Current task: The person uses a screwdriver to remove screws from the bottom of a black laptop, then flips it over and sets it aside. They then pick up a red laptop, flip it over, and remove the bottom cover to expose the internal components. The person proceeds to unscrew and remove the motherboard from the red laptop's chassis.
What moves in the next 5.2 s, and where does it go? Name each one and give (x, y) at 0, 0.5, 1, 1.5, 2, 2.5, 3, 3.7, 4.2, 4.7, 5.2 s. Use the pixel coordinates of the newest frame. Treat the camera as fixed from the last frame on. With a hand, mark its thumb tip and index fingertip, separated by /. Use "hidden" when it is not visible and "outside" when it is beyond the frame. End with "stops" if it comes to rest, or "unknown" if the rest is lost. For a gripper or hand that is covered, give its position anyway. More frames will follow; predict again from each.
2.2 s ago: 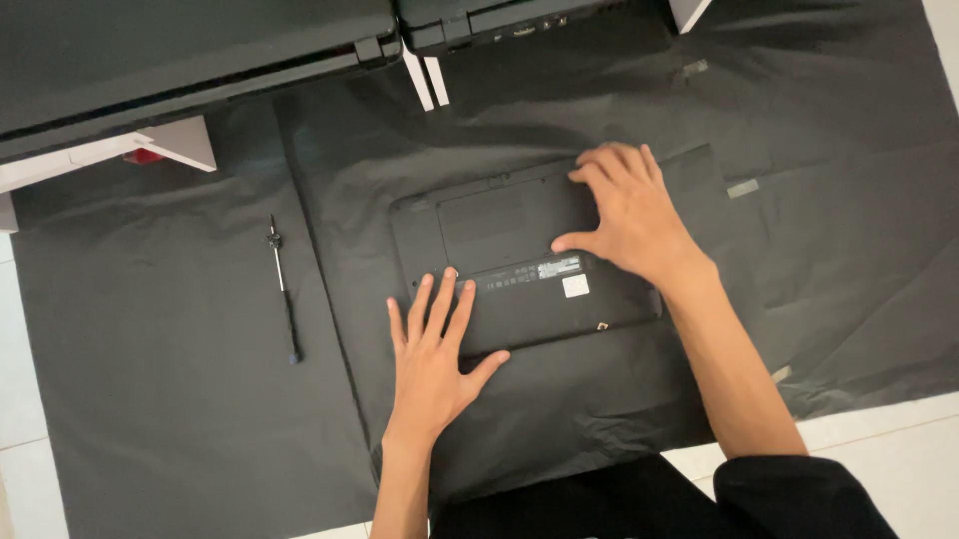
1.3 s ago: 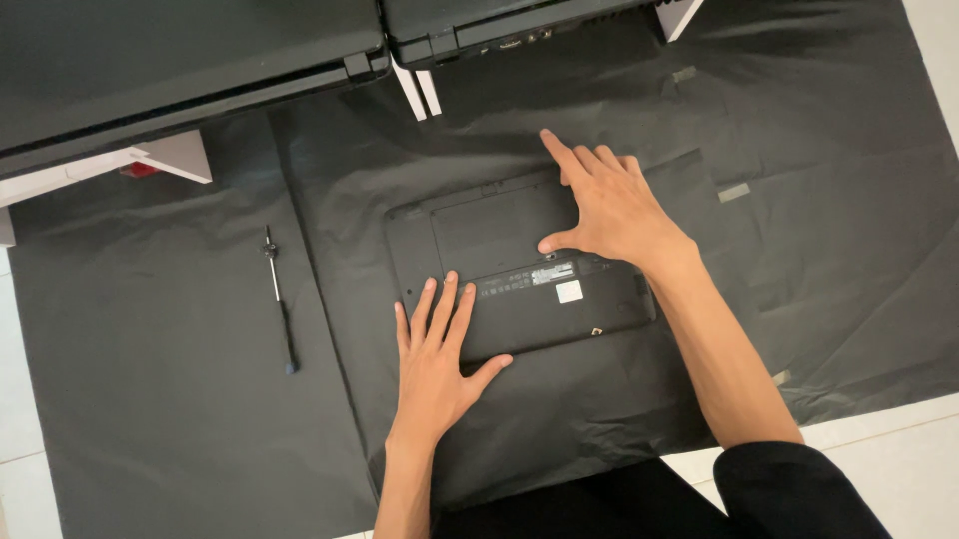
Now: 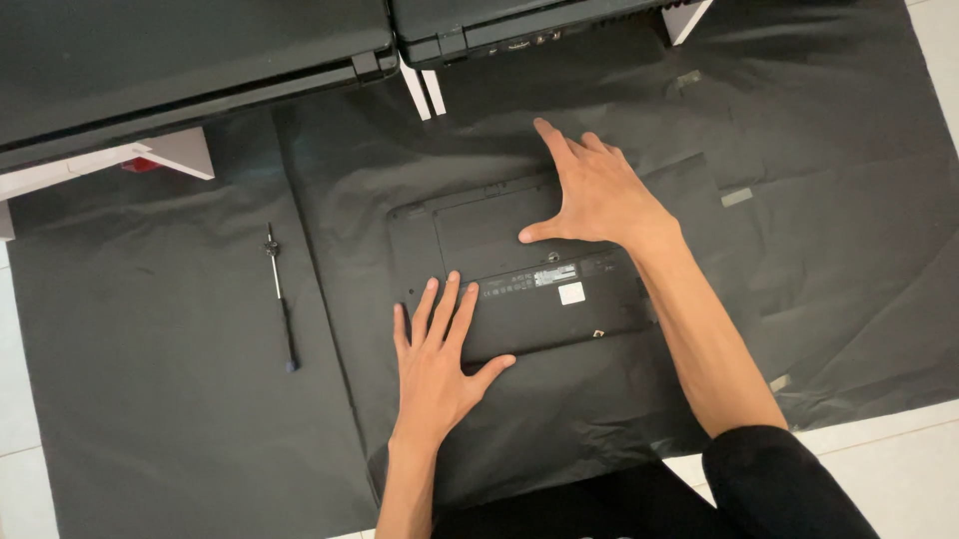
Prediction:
left hand: (512, 360)/(471, 287) (544, 345)/(480, 259) (546, 343)/(479, 257) (545, 303)/(490, 240) (594, 223)/(574, 163) (622, 201)/(579, 139) (627, 176)/(574, 129) (622, 175)/(571, 115) (615, 186)/(572, 124) (613, 184)/(581, 131) (287, 304)/(261, 309)
right hand: (530, 244)/(544, 121) (510, 224)/(533, 122) (503, 201)/(542, 129) (511, 183)/(551, 105) (651, 104)/(612, 73) (695, 93)/(632, 77) (699, 96)/(638, 77) (696, 99)/(643, 78) (622, 114)/(640, 84) (622, 115)/(636, 86) (614, 128)/(622, 105)

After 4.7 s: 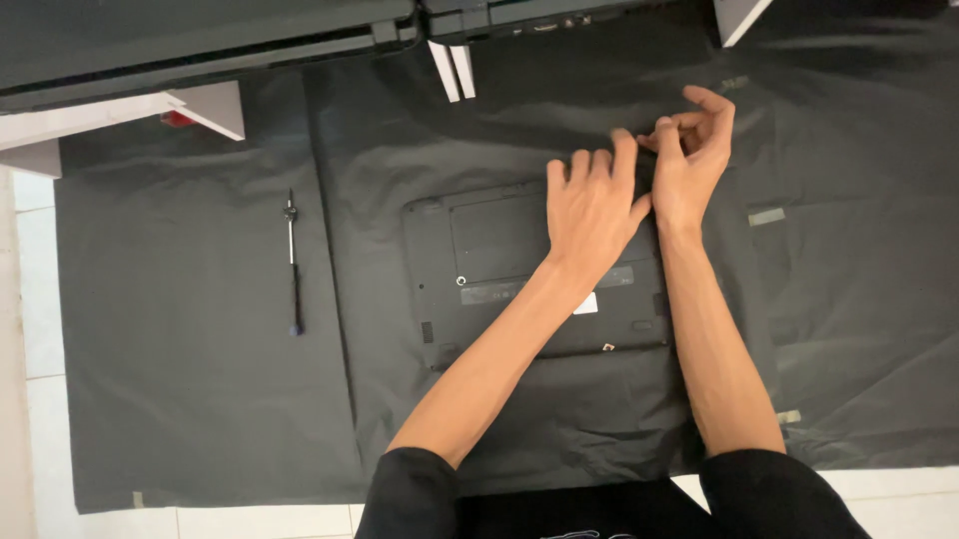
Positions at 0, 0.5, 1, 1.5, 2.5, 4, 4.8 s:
black-handled screwdriver: (294, 264) (294, 261) (422, 190) (536, 141) (555, 111) (547, 132) (322, 285)
left hand: (648, 193)/(620, 134) (306, 275)/(281, 277) (411, 208)/(407, 191) (534, 124)/(530, 125) (552, 63)/(545, 90) (550, 101)/(545, 109) (339, 320)/(324, 297)
right hand: (667, 122)/(686, 93) (657, 135)/(669, 111) (653, 160)/(647, 139) (665, 161)/(656, 145) (681, 168)/(661, 141) (649, 163)/(650, 162) (637, 158)/(650, 173)

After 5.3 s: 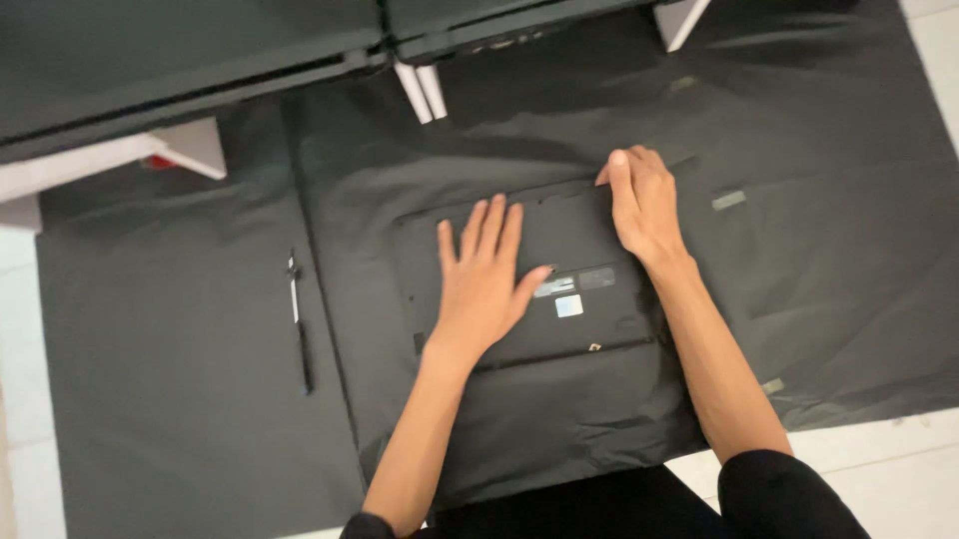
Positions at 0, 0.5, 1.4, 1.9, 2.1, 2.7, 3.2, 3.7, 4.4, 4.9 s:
black laptop access cover with silver lining: (524, 240) (524, 240) (520, 240) (527, 234) (534, 227) (526, 243) (611, 250) (598, 238) (605, 241) (604, 261)
strip of clear tape: (728, 199) (728, 199) (728, 199) (728, 199) (730, 199) (734, 199) (738, 199) (743, 198) (754, 194) (755, 193)
left hand: (542, 267)/(509, 207) (614, 207)/(575, 183) (602, 190)/(564, 188) (595, 186)/(565, 191) (595, 183)/(568, 191) (598, 194)/(568, 211) (699, 223)/(707, 186) (672, 226)/(681, 209) (671, 223)/(711, 180) (674, 226)/(698, 196)
right hand: (614, 157)/(608, 180) (650, 139)/(607, 166) (605, 155)/(614, 188) (626, 151)/(633, 176) (720, 137)/(714, 155) (721, 207)/(741, 183) (730, 225)/(725, 180) (711, 225)/(718, 197) (718, 217)/(730, 205) (728, 202)/(735, 192)

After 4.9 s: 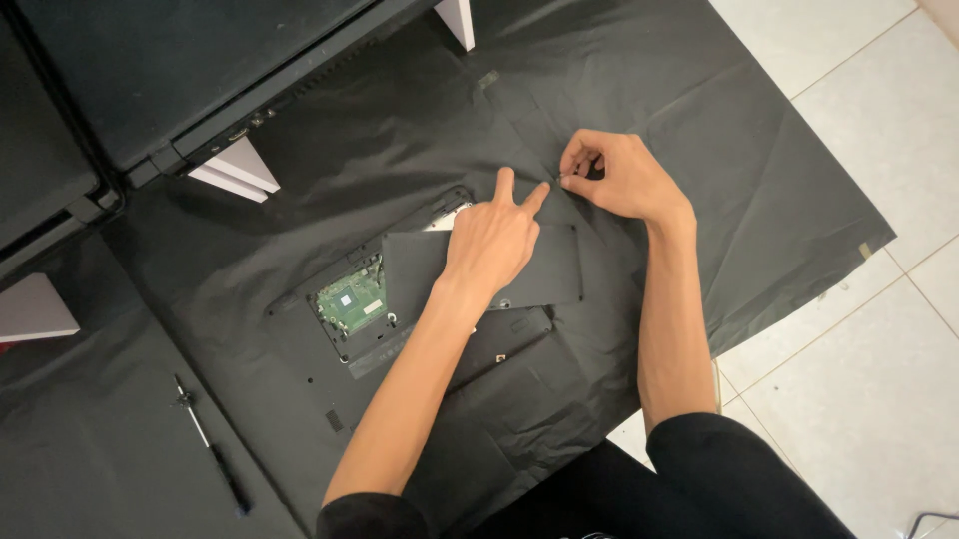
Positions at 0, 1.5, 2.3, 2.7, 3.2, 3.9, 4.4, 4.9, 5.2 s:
black laptop access cover with silver lining: (482, 274) (436, 269) (367, 318) (323, 327) (319, 322) (311, 321) (300, 320) (313, 314) (331, 276)
left hand: (528, 221)/(539, 185) (487, 212)/(501, 184) (369, 231)/(386, 202) (308, 234)/(322, 199) (301, 232)/(313, 197) (293, 229)/(301, 200) (283, 225)/(288, 200) (305, 223)/(302, 204) (260, 238)/(257, 222)
right hand: (567, 182)/(569, 171) (563, 250)/(554, 197) (541, 257)/(546, 195) (552, 252)/(549, 196) (562, 247)/(563, 195) (549, 175)/(536, 142) (561, 182)/(573, 121) (423, 240)/(407, 197) (400, 223)/(420, 220)

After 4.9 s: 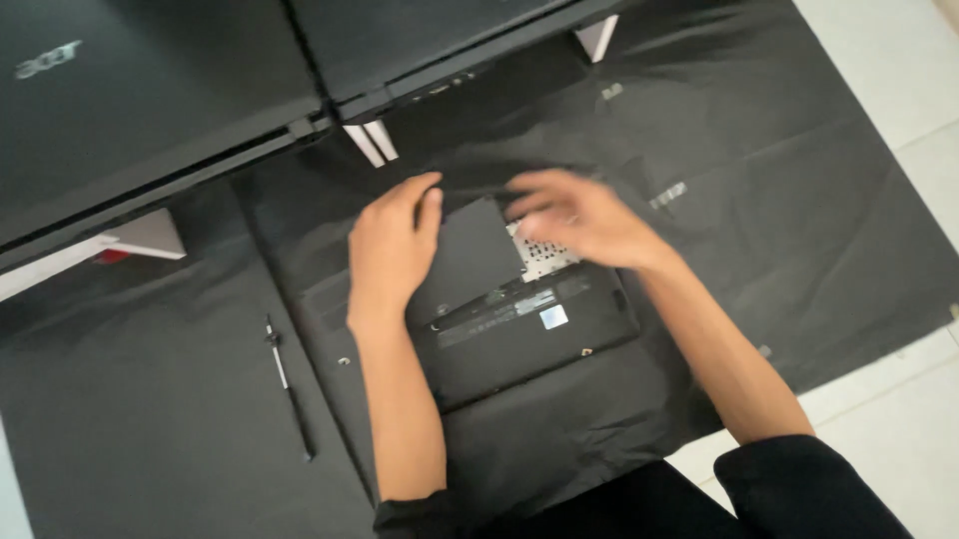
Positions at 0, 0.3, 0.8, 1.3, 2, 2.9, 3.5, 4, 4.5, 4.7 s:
black laptop: (503, 296) (503, 296) (503, 296) (503, 296) (503, 296) (503, 296) (488, 305) (482, 297) (467, 285) (469, 284)
black laptop access cover with silver lining: (421, 273) (439, 244) (529, 175) (671, 199) (712, 187) stops
left hand: (433, 189)/(431, 174) (393, 195)/(391, 182) (431, 197)/(419, 191) (558, 133)/(593, 125) (639, 146)/(648, 119) (381, 263)/(377, 244) (410, 268)/(400, 247) (401, 265)/(391, 245) (383, 246)/(364, 233) (384, 245)/(364, 230)
right hand: (528, 226)/(516, 186) (504, 209)/(522, 209) (614, 158)/(603, 136) (739, 257)/(736, 219) (779, 259)/(754, 215) (533, 219)/(529, 190) (533, 224)/(520, 199) (520, 218)/(512, 190) (505, 268)/(501, 234) (514, 303)/(503, 261)

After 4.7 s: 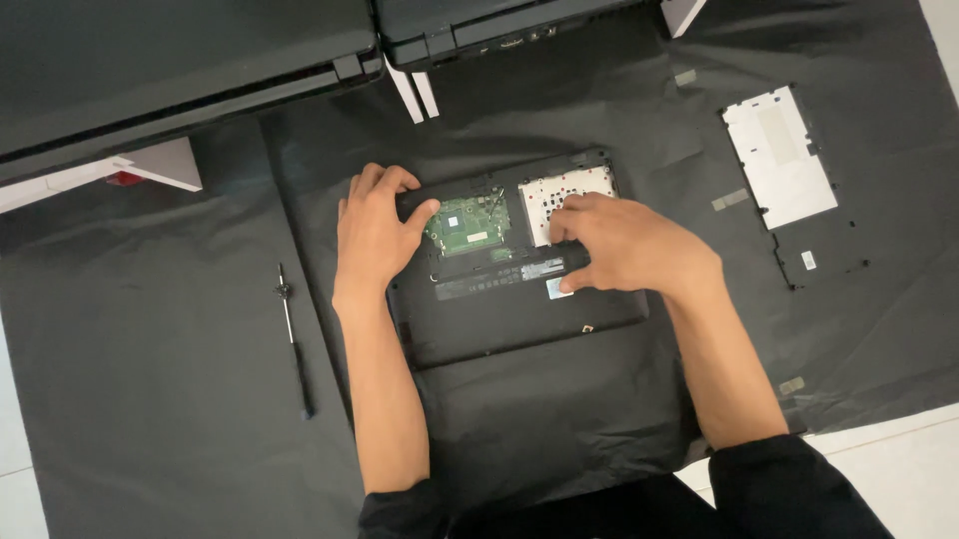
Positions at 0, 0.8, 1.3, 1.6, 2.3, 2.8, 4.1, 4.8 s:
left hand: (433, 208)/(414, 190) (493, 277)/(485, 240) (418, 235)/(410, 186) (392, 233)/(372, 197) (428, 238)/(366, 198) (427, 231)/(370, 199) (455, 195)/(451, 177) (457, 200)/(451, 179)
right hand: (569, 290)/(562, 243) (525, 236)/(549, 239) (543, 223)/(541, 215) (568, 273)/(564, 229) (616, 181)/(632, 181) (620, 179)/(633, 181) (549, 177)/(548, 152) (549, 185)/(553, 157)

